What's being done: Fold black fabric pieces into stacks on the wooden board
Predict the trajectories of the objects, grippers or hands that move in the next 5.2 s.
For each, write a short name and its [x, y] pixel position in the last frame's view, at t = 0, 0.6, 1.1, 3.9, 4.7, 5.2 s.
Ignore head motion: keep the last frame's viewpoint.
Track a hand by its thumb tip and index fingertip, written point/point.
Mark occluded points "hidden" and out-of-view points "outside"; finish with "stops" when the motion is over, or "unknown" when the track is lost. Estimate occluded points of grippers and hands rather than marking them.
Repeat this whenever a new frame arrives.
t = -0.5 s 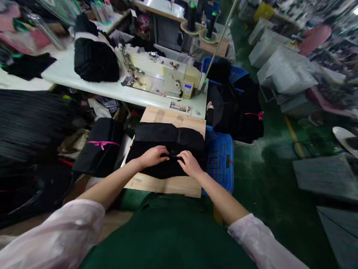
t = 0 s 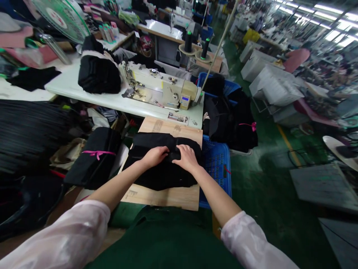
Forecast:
small stack of black fabric pieces: [167, 146] [166, 147] [179, 116] [176, 121] stops
large stack of black fabric pieces: [162, 173] [162, 173] [162, 173] [165, 162] [161, 162] [158, 162]
left hand: [166, 154]/[169, 153] [164, 173]/[169, 166] [168, 171]/[167, 157] [173, 189]/[184, 172] unknown
right hand: [173, 160]/[176, 147] [170, 159]/[169, 149] [182, 104]/[177, 97] [164, 175]/[161, 174] [204, 168]/[203, 173] [187, 156]/[185, 158]

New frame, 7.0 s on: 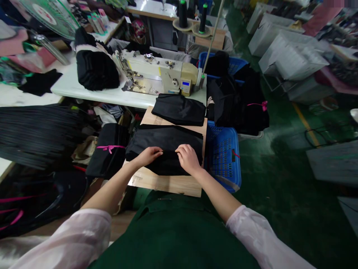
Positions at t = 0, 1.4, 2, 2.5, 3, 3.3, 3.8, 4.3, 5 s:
left hand: [165, 153]/[164, 156] [168, 144]/[170, 145] [164, 150]/[165, 153] [165, 154]/[166, 156] [168, 133]/[169, 133] [169, 149]/[171, 150] [165, 157]/[163, 161] [165, 150]/[165, 151] [168, 137]/[169, 135]
right hand: [177, 155]/[173, 155] [173, 163]/[173, 165] [170, 165]/[170, 166] [174, 159]/[172, 157] [172, 165]/[171, 165] [174, 164]/[173, 165] [177, 161]/[173, 161] [174, 162]/[172, 163] [170, 167]/[171, 165]

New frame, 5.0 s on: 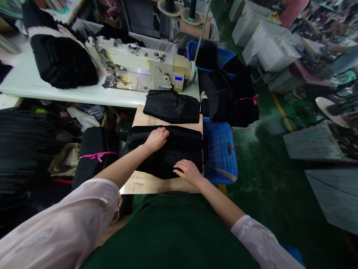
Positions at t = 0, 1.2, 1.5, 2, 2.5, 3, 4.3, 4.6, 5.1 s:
left hand: [166, 139]/[168, 137] [162, 150]/[162, 151] [167, 160]/[167, 161] [166, 144]/[168, 144] [171, 153]/[169, 155] [166, 157]/[167, 158] stops
right hand: [174, 170]/[173, 168] [176, 166]/[174, 168] [177, 164]/[175, 162] [172, 170]/[171, 169] [177, 164]/[174, 165] [173, 167]/[173, 168] [174, 162]/[174, 161] [176, 162]/[174, 163] [174, 166]/[171, 160]

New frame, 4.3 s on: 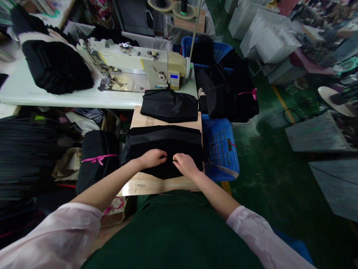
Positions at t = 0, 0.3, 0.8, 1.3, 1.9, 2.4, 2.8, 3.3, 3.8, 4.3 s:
left hand: [166, 159]/[167, 161] [166, 159]/[167, 161] [167, 159]/[167, 160] [165, 141]/[165, 139] [161, 160]/[163, 160] [162, 160]/[165, 160] [162, 159]/[164, 159] [158, 163]/[162, 165] [161, 164]/[162, 165] [162, 164]/[163, 161]
right hand: [174, 162]/[174, 161] [175, 162]/[173, 163] [174, 166]/[170, 160] [173, 169]/[172, 168] [178, 161]/[174, 161] [173, 171]/[171, 169] [172, 168]/[172, 171] [172, 171]/[171, 170] [173, 165]/[172, 165] [173, 162]/[173, 162]

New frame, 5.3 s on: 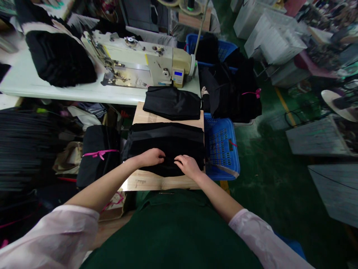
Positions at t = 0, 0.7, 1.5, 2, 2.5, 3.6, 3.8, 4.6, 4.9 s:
left hand: [163, 160]/[165, 162] [165, 142]/[164, 140] [165, 158]/[166, 159] [165, 157]/[164, 159] [165, 160]/[166, 160] [165, 142]/[163, 140] [166, 141]/[164, 139] [165, 159]/[165, 161] [167, 162]/[165, 163]
right hand: [175, 163]/[174, 159] [172, 174]/[171, 170] [173, 170]/[172, 168] [174, 169]/[172, 169] [178, 161]/[174, 159] [176, 166]/[174, 165] [176, 161]/[174, 161] [170, 175]/[170, 174] [174, 163]/[172, 163]

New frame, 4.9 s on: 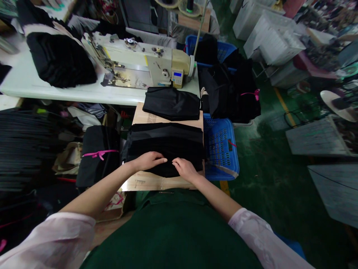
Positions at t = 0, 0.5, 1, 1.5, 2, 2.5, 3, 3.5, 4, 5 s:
left hand: [166, 162]/[164, 163] [161, 143]/[164, 142] [168, 157]/[165, 157] [164, 165]/[162, 169] [164, 161]/[162, 165] [164, 161]/[164, 163] [164, 142]/[161, 140] [161, 173]/[165, 166] [163, 168]/[164, 170] [158, 156]/[160, 159]
right hand: [173, 163]/[172, 163] [167, 177]/[167, 168] [172, 168]/[169, 169] [173, 171]/[170, 171] [171, 178]/[170, 174] [173, 163]/[172, 165] [170, 178]/[170, 172] [172, 176]/[173, 173] [174, 169]/[173, 171] [172, 173]/[172, 174]

